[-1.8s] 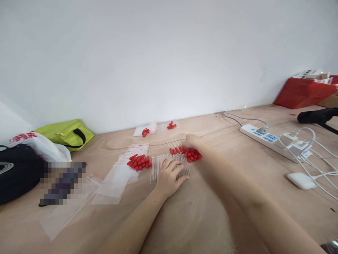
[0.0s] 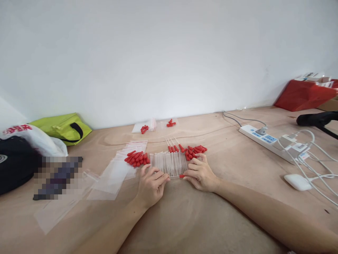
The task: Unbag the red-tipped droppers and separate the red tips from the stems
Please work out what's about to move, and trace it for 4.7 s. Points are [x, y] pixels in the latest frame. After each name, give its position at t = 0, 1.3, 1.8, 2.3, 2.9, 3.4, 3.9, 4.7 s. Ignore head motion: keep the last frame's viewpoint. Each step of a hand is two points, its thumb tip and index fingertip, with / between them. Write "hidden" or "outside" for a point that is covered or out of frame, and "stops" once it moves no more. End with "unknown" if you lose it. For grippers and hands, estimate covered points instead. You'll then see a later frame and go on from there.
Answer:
clear dropper stem: [174, 177] [151, 155] [150, 165] hidden hidden hidden hidden hidden
red dropper tip: [182, 176] [195, 153] [196, 145] hidden hidden hidden hidden hidden
clear dropper stem: [177, 141] [177, 141] [177, 141] [177, 141] [177, 142] [178, 127] [170, 172] [171, 178]
red dropper tip: [181, 147] [181, 147] [181, 147] [181, 147] [182, 147] [181, 134] [182, 172] [179, 177]
left hand: [167, 176]/[169, 180] [145, 162]/[148, 156] [152, 164]/[152, 161] [159, 176]/[155, 161] [155, 180]/[154, 163] [153, 177]/[153, 163] [159, 172]/[160, 165] [165, 179]/[167, 181]
right hand: [184, 177]/[185, 178] [197, 157]/[193, 154] [196, 147]/[197, 148] [185, 143]/[190, 144] [181, 145]/[183, 145] [180, 135]/[181, 138] [183, 174]/[181, 172] [183, 178]/[183, 178]

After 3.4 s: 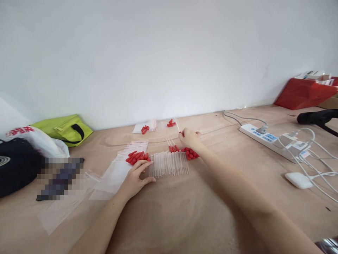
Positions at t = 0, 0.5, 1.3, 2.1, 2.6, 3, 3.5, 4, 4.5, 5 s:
clear dropper stem: [178, 127] [171, 172] [172, 178] [173, 176] [148, 157] [151, 166] hidden hidden hidden hidden
red dropper tip: [182, 134] [183, 171] [180, 177] [185, 175] [192, 155] [192, 133] [194, 140] hidden hidden hidden
clear dropper stem: [173, 142] [173, 142] [173, 142] [173, 142] [173, 142] [173, 142] [173, 142] [174, 142] [171, 129] [169, 173]
red dropper tip: [176, 148] [176, 148] [176, 148] [176, 148] [176, 148] [176, 148] [176, 148] [177, 148] [177, 137] [182, 172]
left hand: [154, 177]/[154, 163] [160, 172]/[161, 165] [167, 178]/[168, 180] [161, 177]/[163, 178] [145, 163]/[148, 157] [153, 166]/[154, 162] [158, 178]/[155, 164] [157, 177]/[154, 163] [154, 173]/[153, 162] [167, 176]/[167, 166]
right hand: [181, 135]/[182, 138] [184, 173]/[182, 172] [184, 177]/[184, 178] [189, 175]/[190, 177] [194, 158]/[191, 155] [193, 135]/[196, 137] [192, 139]/[198, 145] [180, 145]/[182, 144] [178, 140]/[178, 141] [182, 174]/[181, 173]

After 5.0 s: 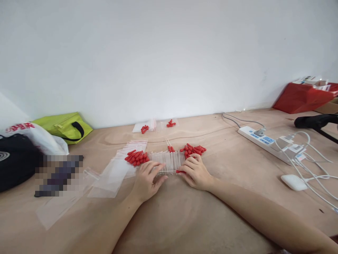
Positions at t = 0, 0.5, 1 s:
clear dropper stem: [167, 171] [169, 176] [169, 178]
red dropper tip: [180, 171] [176, 176] [176, 177]
left hand: [165, 175]/[165, 165] [167, 176]/[168, 178] [166, 177]/[167, 180]

